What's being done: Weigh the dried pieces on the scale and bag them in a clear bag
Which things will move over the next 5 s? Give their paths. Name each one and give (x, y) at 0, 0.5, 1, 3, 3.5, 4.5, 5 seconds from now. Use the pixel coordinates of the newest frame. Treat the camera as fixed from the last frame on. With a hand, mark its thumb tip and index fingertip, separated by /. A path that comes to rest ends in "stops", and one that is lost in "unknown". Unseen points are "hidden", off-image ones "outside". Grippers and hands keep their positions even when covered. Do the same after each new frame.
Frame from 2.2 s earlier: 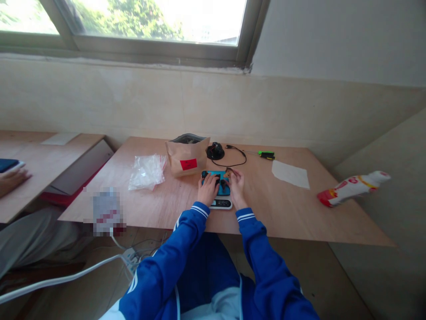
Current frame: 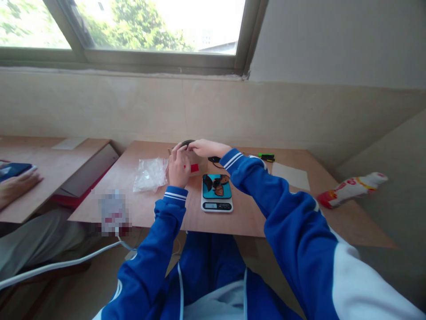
brown paper pouch with red label: (193, 161) (192, 166) (189, 168) (197, 164) hidden (190, 169) (190, 170)
left hand: (187, 158)/(188, 147) (195, 175)/(195, 174) (195, 176)/(195, 174) (190, 171)/(191, 169) unknown

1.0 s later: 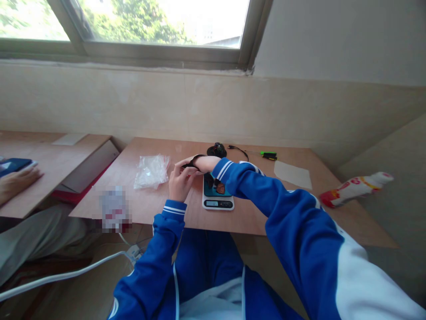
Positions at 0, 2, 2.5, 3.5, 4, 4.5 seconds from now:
brown paper pouch with red label: (190, 165) (198, 161) hidden (192, 166) stops
right hand: (192, 173)/(184, 170) (235, 191)/(236, 190) (230, 185)/(230, 187) unknown

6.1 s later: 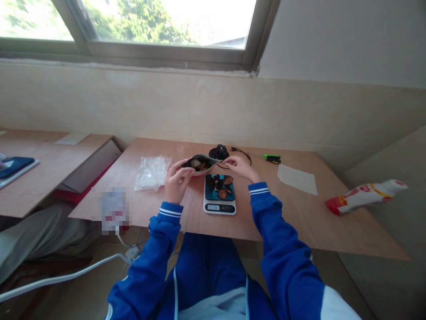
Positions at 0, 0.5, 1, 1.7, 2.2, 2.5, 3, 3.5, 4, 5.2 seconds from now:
brown paper pouch with red label: (200, 165) (192, 171) (190, 172) (198, 157) (194, 157) stops
orange-brown dried pieces: (224, 188) (224, 188) (224, 188) (224, 188) (224, 188) (224, 188) (224, 188) (224, 188) (224, 188) (233, 182)
single dark dried piece: hidden hidden hidden (230, 173) (253, 200) (257, 209) (263, 213) stops
clear zip bag: hidden hidden hidden hidden hidden hidden (161, 172) (194, 191) (196, 187) (209, 191)
left hand: (192, 173)/(193, 171) (193, 183)/(196, 182) (194, 183)/(197, 182) (189, 153)/(189, 144) unknown
right hand: (223, 163)/(222, 163) (201, 176)/(195, 178) (197, 177)/(192, 177) (230, 170)/(230, 168) (253, 197)/(254, 197) (257, 206)/(257, 206) (269, 208)/(267, 204) (197, 212)/(201, 203) (220, 196)/(220, 188) (229, 176)/(227, 173)

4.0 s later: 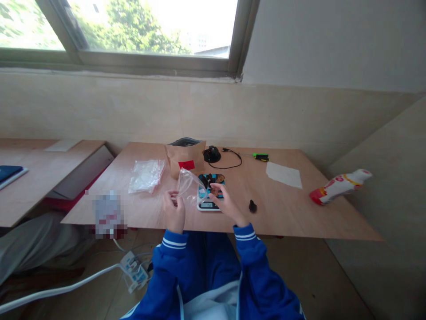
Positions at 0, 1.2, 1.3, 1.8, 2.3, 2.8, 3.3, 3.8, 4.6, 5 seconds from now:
orange-brown dried pieces: (217, 184) (222, 178) (223, 174) (205, 178) (201, 180) (192, 189) (189, 191) (192, 194) hidden hidden
dark dried pieces: (204, 180) (204, 180) (204, 180) (204, 180) (204, 180) (204, 180) (203, 180) (210, 175) (198, 184) (208, 187)
clear zip bag: (188, 185) (202, 189) (202, 189) (203, 190) (196, 188) (191, 189) (188, 189) (191, 190) (197, 186) (204, 187)
left hand: (178, 198)/(177, 194) (188, 189)/(192, 186) (189, 188)/(193, 185) (194, 183)/(195, 180) (190, 180)/(190, 176) (180, 184)/(181, 180) (176, 186)/(178, 181) (180, 186)/(182, 183) (189, 187)/(192, 184) (196, 191)/(200, 189)
right hand: (211, 192)/(212, 185) (220, 174)/(218, 171) (225, 170)/(221, 167) (207, 171)/(202, 167) (200, 181)/(203, 170) (200, 183)/(190, 181) (202, 183)/(203, 175) (207, 176)/(207, 169) (202, 195)/(211, 182) (219, 189)/(216, 187)

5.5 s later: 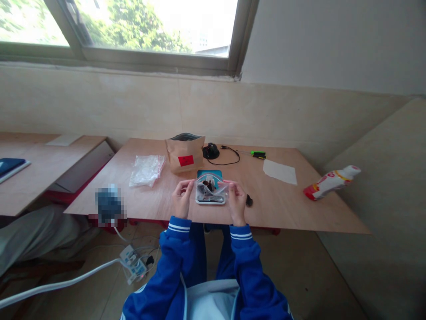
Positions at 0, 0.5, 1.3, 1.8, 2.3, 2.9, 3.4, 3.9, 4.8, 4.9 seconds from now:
dark dried pieces: (209, 186) (205, 191) (202, 198) (209, 195) (208, 192) (212, 194) stops
left hand: (193, 183)/(194, 182) (185, 181)/(186, 185) (183, 177)/(183, 181) (193, 185)/(192, 186) (193, 180)/(191, 181) (194, 182)/(194, 184) (196, 180)/(195, 181) (196, 180)/(195, 182) (197, 182)/(197, 183) (198, 182)/(198, 183)
right hand: (230, 183)/(222, 183) (236, 184)/(227, 183) (230, 182)/(225, 184) (236, 181)/(231, 181) (233, 182)/(230, 181) (235, 181)/(234, 182) (225, 185)/(224, 184) (227, 187)/(226, 187) (220, 185)/(220, 186) (216, 186)/(217, 187)

